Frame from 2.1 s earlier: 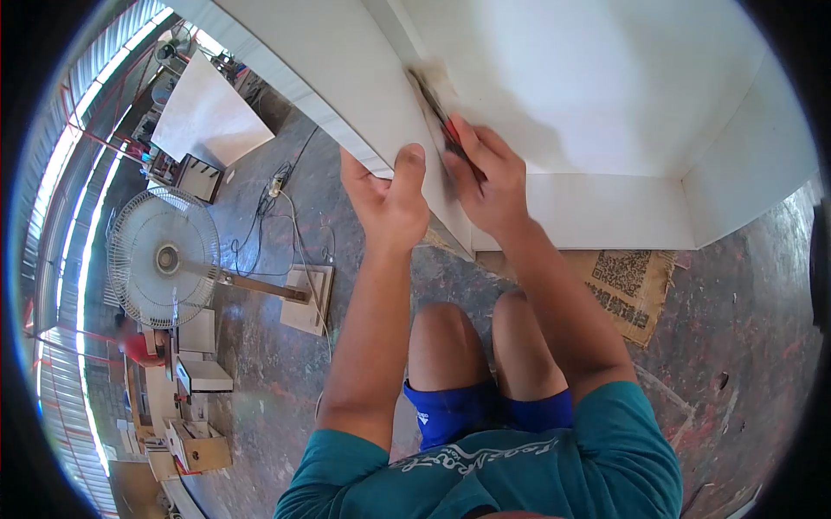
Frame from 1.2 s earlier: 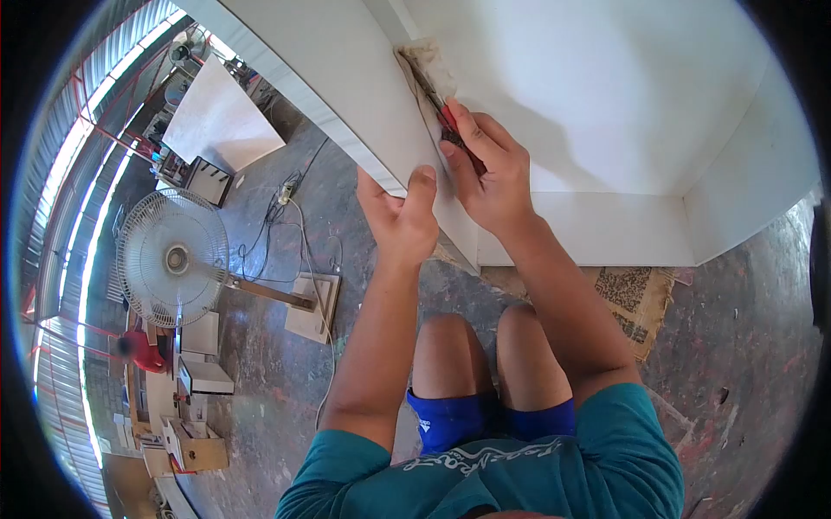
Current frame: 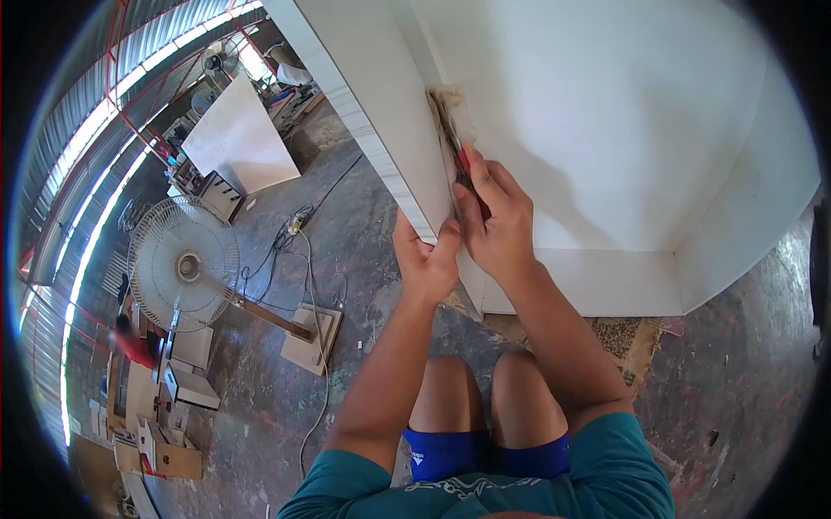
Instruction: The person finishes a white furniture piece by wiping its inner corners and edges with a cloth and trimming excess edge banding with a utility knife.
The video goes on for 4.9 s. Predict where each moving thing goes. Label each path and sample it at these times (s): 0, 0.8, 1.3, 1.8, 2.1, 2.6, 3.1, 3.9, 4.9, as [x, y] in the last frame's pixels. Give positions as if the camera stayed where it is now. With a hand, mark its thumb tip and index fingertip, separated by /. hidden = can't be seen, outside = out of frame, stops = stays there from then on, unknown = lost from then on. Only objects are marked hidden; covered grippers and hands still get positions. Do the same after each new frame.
red utility knife: [461, 156] [456, 145] [455, 145] [457, 150] [443, 97] [456, 131] [462, 174] [456, 158] [460, 164]
stained white cloth: [452, 117] [444, 102] [441, 102] [450, 111] [420, 50] [438, 86] [454, 131] [448, 116] [452, 124]
right hand: [464, 180]/[467, 137] [461, 177]/[462, 130] [458, 177]/[461, 127] [462, 180]/[463, 137] [451, 135]/[451, 82] [464, 164]/[465, 116] [466, 195]/[470, 151] [461, 193]/[462, 148] [460, 191]/[464, 149]

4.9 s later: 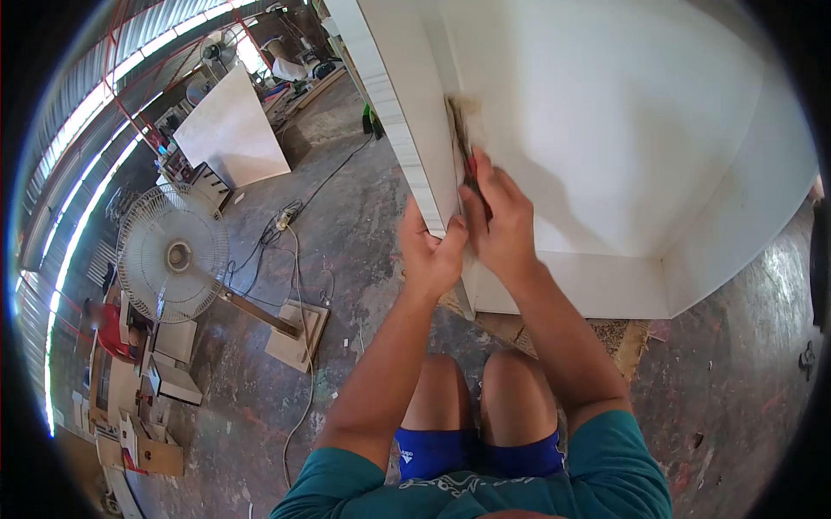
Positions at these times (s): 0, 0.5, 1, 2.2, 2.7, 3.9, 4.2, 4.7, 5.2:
red utility knife: [470, 162] [478, 203] [448, 53] [442, 20] [444, 13] [489, 246] [495, 258] [495, 269] [492, 266]
stained white cloth: [465, 123] [475, 167] [435, 12] outside outside [481, 242] [483, 261] [486, 274] [484, 268]
right hand: [468, 188]/[477, 148] [475, 225]/[486, 184] [451, 90]/[457, 37] [451, 62]/[452, 5] [450, 58]/[454, 2] [491, 268]/[497, 237] [496, 277]/[501, 248] [500, 291]/[502, 265] [493, 286]/[497, 259]

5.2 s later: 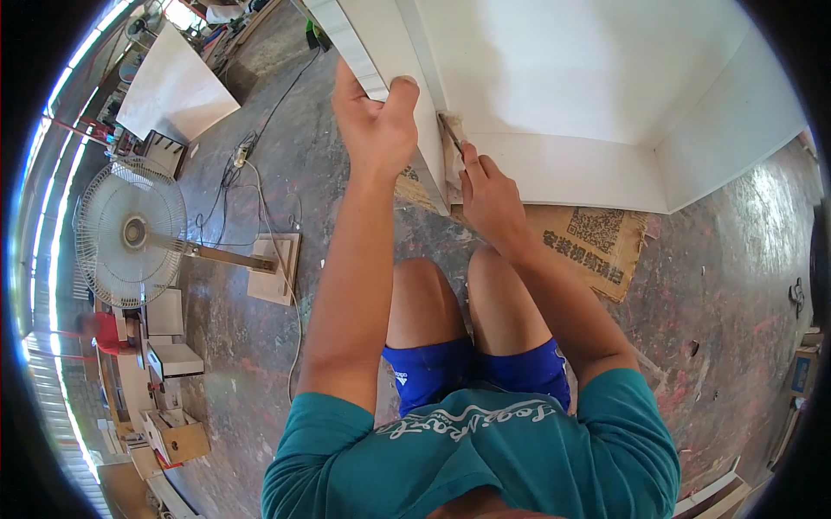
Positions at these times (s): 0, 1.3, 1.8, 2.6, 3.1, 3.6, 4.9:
red utility knife: [461, 151] [454, 125] [457, 143] [455, 213] [443, 225] [448, 219] [618, 182]
stained white cloth: [452, 153] [444, 112] [449, 146] hidden hidden hidden hidden
left hand: [405, 78]/[387, 43] [410, 80]/[391, 46] [403, 77]/[383, 42] [391, 121]/[308, 28] [405, 129]/[329, 27] [399, 131]/[328, 28] [405, 128]/[326, 26]
right hand: [465, 174]/[466, 142] [454, 154]/[461, 120] [461, 172]/[466, 140] [476, 196]/[478, 168] [461, 200]/[470, 175] [473, 197]/[486, 166] [460, 161]/[467, 143]

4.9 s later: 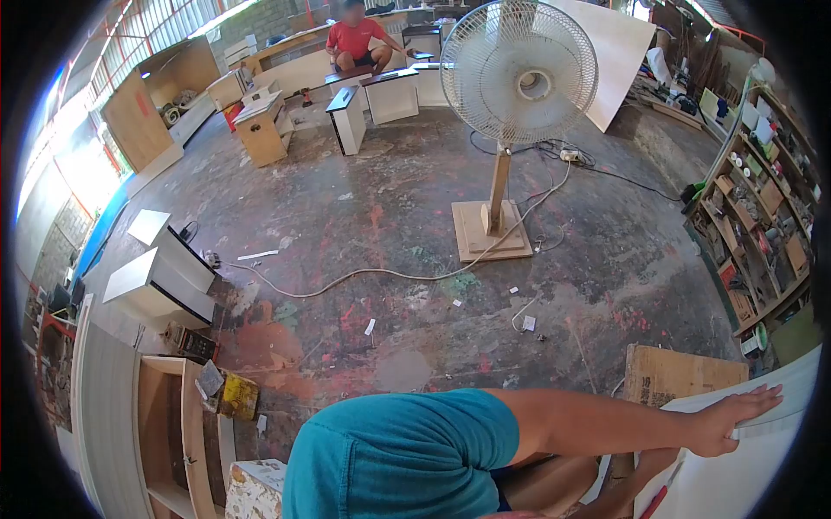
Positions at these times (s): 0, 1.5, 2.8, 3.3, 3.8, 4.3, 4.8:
stained white cloth: hidden hidden hidden [803, 354] [791, 372] [684, 478] [684, 478]
left hand: [720, 447]/[776, 395] [725, 440]/[778, 391] [733, 432]/[749, 415] stops
right hand: [669, 438]/[678, 435] [748, 417]/[757, 413] unknown

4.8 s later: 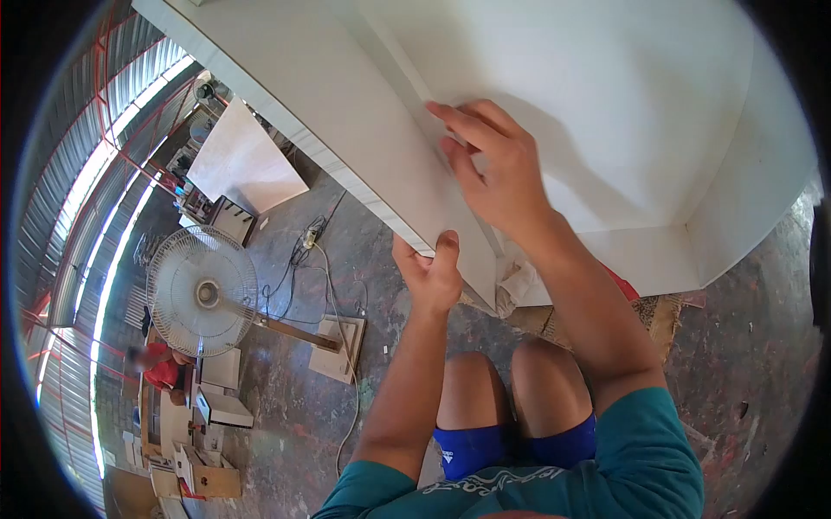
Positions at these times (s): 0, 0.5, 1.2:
red utility knife: [618, 280] [593, 265] [453, 148]
right hand: [451, 140]/[436, 110] [600, 285]/[607, 270] [493, 165]/[487, 136]

